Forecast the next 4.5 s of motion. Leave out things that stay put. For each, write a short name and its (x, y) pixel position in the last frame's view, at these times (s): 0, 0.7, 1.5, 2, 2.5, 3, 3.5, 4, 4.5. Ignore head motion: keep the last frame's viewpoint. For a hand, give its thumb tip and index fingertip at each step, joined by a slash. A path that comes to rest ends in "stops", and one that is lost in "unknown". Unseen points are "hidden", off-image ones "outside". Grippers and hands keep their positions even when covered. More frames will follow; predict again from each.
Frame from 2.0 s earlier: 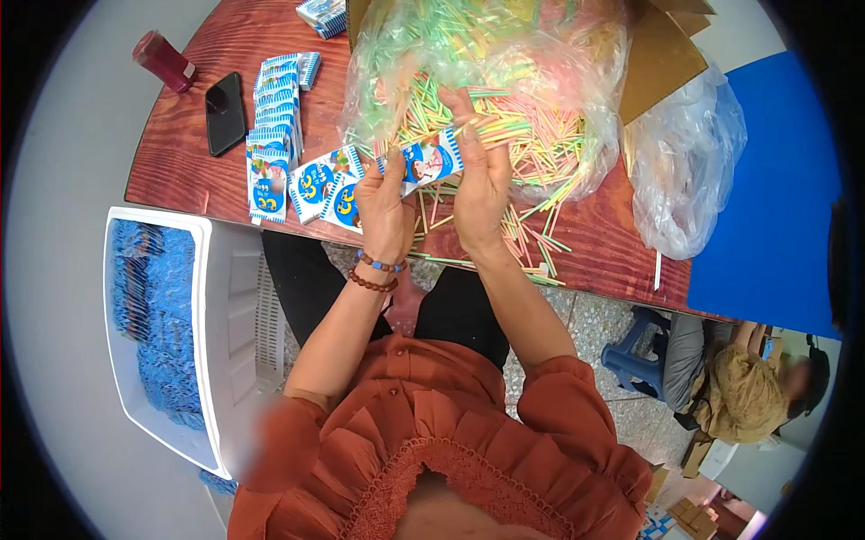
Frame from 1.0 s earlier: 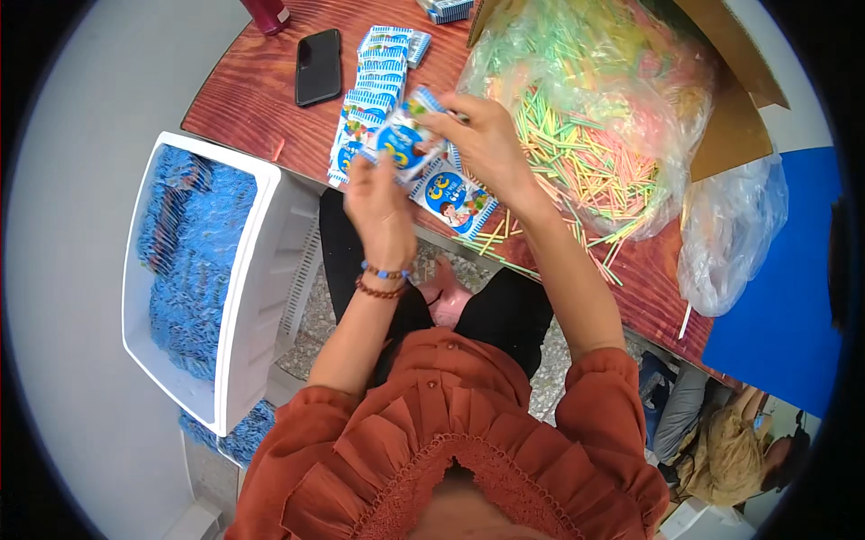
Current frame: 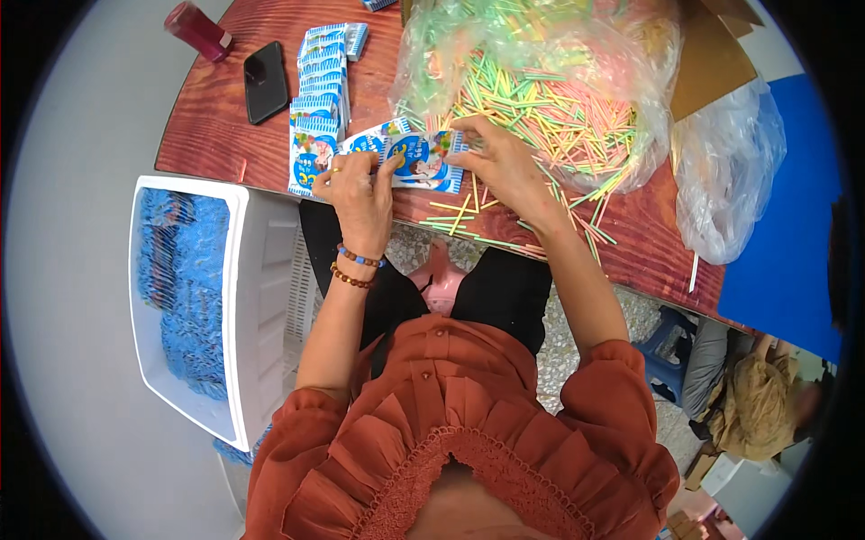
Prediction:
blue and white candy packet: (423, 159) (453, 156) (475, 162) (464, 162) (468, 151) (481, 147) (480, 145) (526, 132) (536, 121)
bunch of pastel candy straws: hidden hidden hidden hidden hidden hidden (590, 99) (617, 92) (656, 98)
left hand: (396, 162)/(384, 163) (449, 141)/(449, 130) (466, 149)/(474, 146) (447, 149)/(458, 149) (455, 143)/(470, 149) (469, 139)/(483, 145) (462, 138)/(476, 144) (509, 120)/(523, 133) (506, 110)/(525, 122)
right hand: (458, 155)/(461, 132) (498, 145)/(497, 147) (588, 95)/(592, 87) (580, 97)/(578, 81) (591, 102)/(596, 97) (576, 107)/(581, 93) (595, 109)/(594, 103) (612, 85)/(602, 81) (664, 90)/(642, 77)

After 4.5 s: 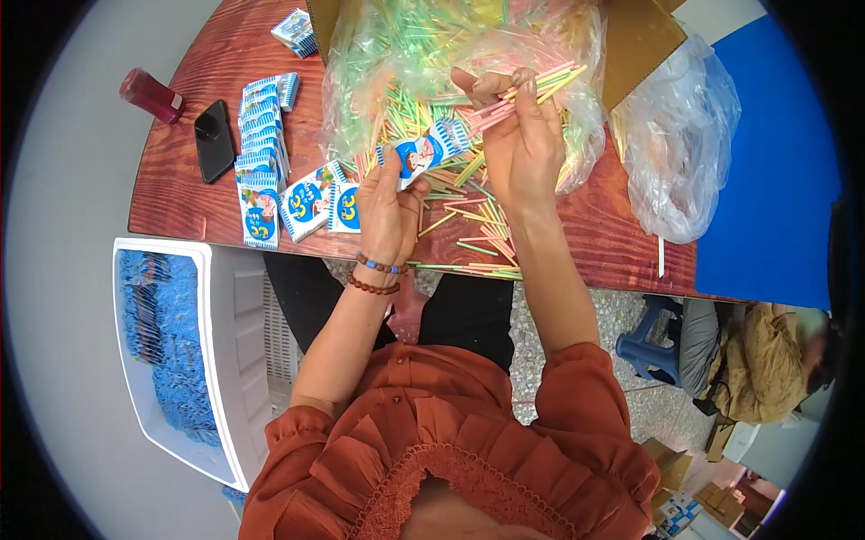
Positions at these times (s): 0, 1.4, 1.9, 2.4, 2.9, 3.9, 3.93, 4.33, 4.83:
blue and white candy packet: (424, 150) (437, 112) (405, 115) (297, 180) (265, 210) (256, 218) stops
blue and white candy packet: (347, 208) (347, 208) (347, 208) (347, 208) (347, 208) (348, 205) (348, 206) (353, 198) (379, 201)
bunch of pastel candy straws: (524, 94) (490, 85) hidden hidden hidden hidden hidden hidden hidden
left hand: (384, 149)/(406, 156) (408, 104)/(427, 106) (361, 129)/(370, 114) (227, 219)/(231, 206) (241, 250)/(209, 242) (323, 204)/(314, 197) (321, 203)/(313, 198) (323, 188)/(322, 182) (352, 184)/(354, 177)
right hand: (533, 82)/(502, 77) (481, 66)/(457, 60) (415, 115)/(406, 124) (237, 190)/(243, 201) (222, 201)/(225, 188) (382, 183)/(384, 166) (376, 182)/(378, 164) (375, 184)/(379, 186) (403, 181)/(400, 191)

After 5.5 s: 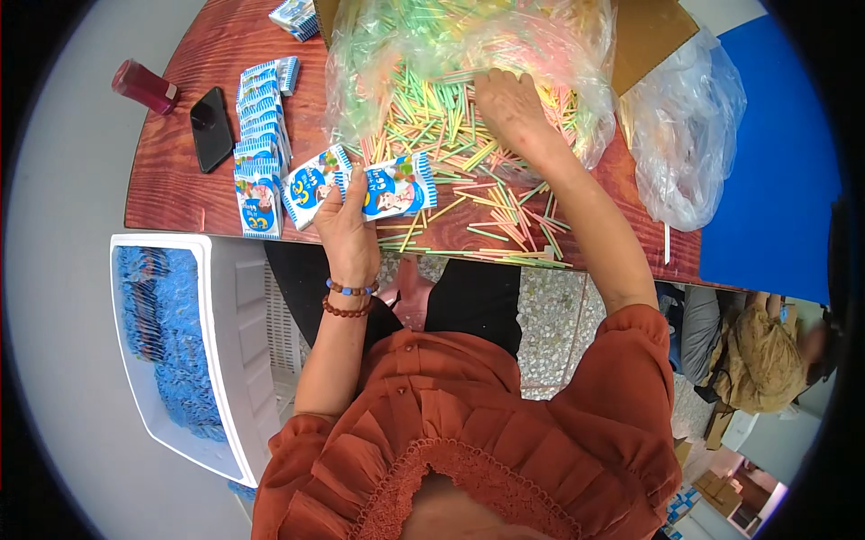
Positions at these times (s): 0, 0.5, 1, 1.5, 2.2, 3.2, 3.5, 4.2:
blue and white candy packet: (387, 188) (399, 185) (410, 154) (410, 160) (430, 134) (421, 94) (250, 208) (227, 182)
bunch of pastel candy straws: hidden (499, 88) (524, 100) (476, 129) (465, 115) hidden hidden hidden
left hand: (355, 174)/(362, 167) (371, 172)/(378, 169) (380, 147)/(398, 145) (375, 152)/(395, 149) (392, 127)/(411, 122) (367, 165)/(322, 135) (258, 227)/(175, 229) (220, 192)/(159, 194)
right hand: (489, 98)/(487, 88) (509, 96)/(515, 98) (514, 87)/(486, 88) (454, 127)/(432, 124) (474, 103)/(450, 71) (404, 92)/(394, 77) (217, 203)/(216, 201) (193, 106)/(207, 90)

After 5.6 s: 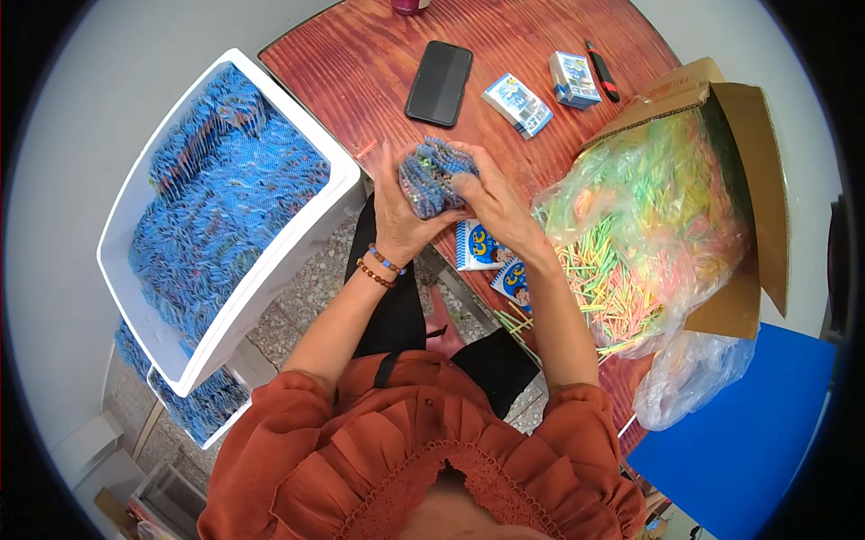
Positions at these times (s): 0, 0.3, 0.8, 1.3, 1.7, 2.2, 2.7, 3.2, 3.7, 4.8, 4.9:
stack of blue and white candy packets: (437, 177) (438, 169) (442, 168) (225, 137) (203, 131) (209, 123) (206, 133) (209, 130) (206, 128) (231, 124) (229, 128)
left hand: (462, 212)/(384, 144) (462, 191)/(381, 131) (437, 186)/(371, 130) (209, 154)/(166, 136) (191, 137)/(165, 130) (194, 130)/(168, 119) (190, 148)/(170, 140) (193, 140)/(175, 132) (191, 141)/(172, 132) (221, 140)/(203, 137) (229, 143)/(209, 139)
right hand: (454, 178)/(455, 147) (428, 195)/(446, 129) (404, 194)/(419, 128) (173, 165)/(197, 121) (167, 145)/(181, 115) (175, 129)/(184, 100) (181, 131)/(188, 106) (203, 127)/(201, 123) (204, 133)/(202, 132) (293, 194)/(292, 188) (266, 176)/(266, 171)

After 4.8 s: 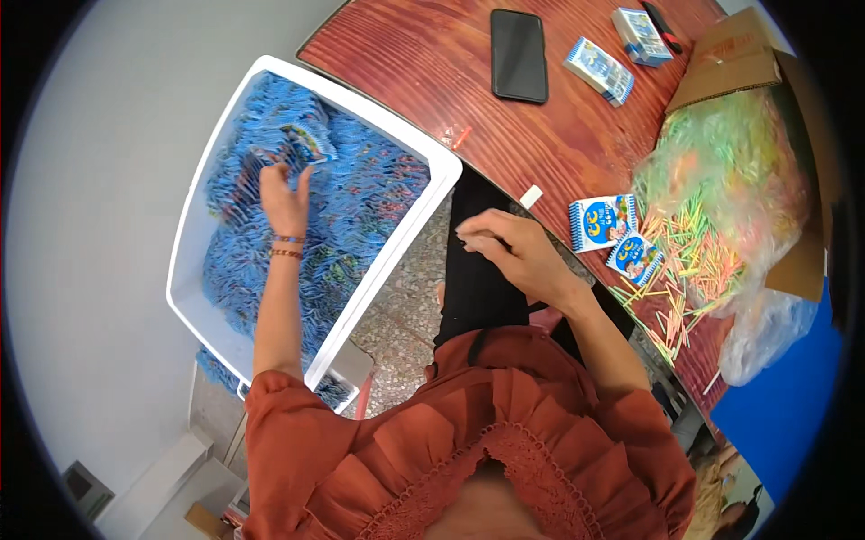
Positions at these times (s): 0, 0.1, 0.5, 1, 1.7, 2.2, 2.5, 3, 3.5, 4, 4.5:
stack of blue and white candy packets: (303, 142) (301, 147) (286, 140) (275, 137) (274, 144) (266, 149) (264, 145) (277, 146) stops
left hand: (310, 168)/(286, 170) (320, 169)/(295, 169) (307, 164)/(281, 155) (257, 146)/(241, 132) (250, 161)/(236, 146) (249, 171)/(241, 154) (255, 170)/(239, 154) (257, 156)/(231, 145) (267, 167)/(231, 146) (277, 158)/(254, 161) (276, 158)/(257, 166)
right hand: (464, 241)/(456, 231) (425, 225)/(418, 215) (302, 143)/(304, 121) (285, 139)/(282, 133) (274, 140)/(273, 139) (265, 144)/(264, 142) (247, 138)/(247, 134) (274, 147)/(279, 142) (276, 143)/(285, 139) (267, 131)/(275, 129) (275, 143)/(281, 139)

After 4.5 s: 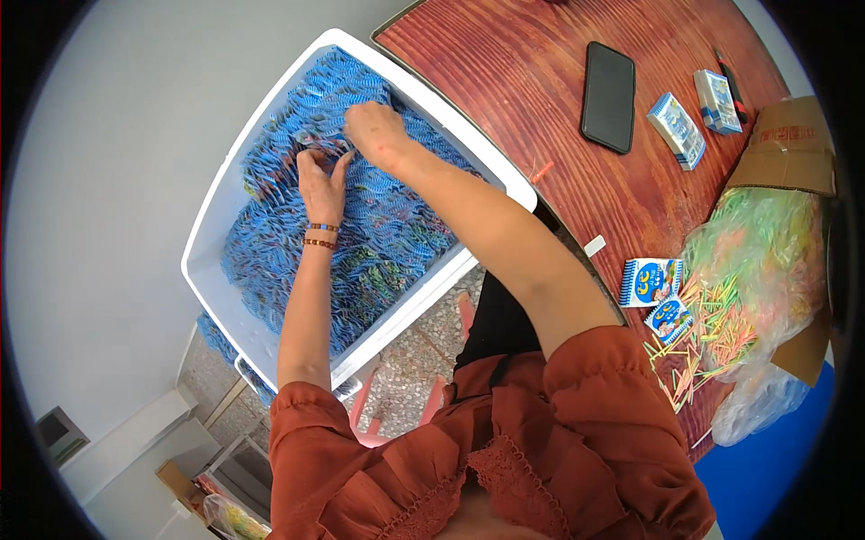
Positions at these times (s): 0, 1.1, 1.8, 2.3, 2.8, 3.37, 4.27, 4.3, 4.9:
stack of blue and white candy packets: (328, 134) (380, 120) stops
blue and white candy packet: (669, 319) (669, 319) (682, 311) (706, 310) (695, 329) (694, 324) stops
left hand: (345, 151)/(320, 156) (510, 216)/(483, 219) (726, 346)/(729, 340) (748, 363)/(753, 358) (745, 369)/(746, 364) (746, 358)/(745, 355) stops
right hand: (349, 135)/(354, 130) (639, 358)/(632, 348) (734, 373)/(733, 367) (751, 369)/(748, 366) (742, 377)/(740, 374) (761, 371)/(762, 366) (756, 360)/(760, 359) (758, 361)/(760, 359) (768, 363)/(769, 359)

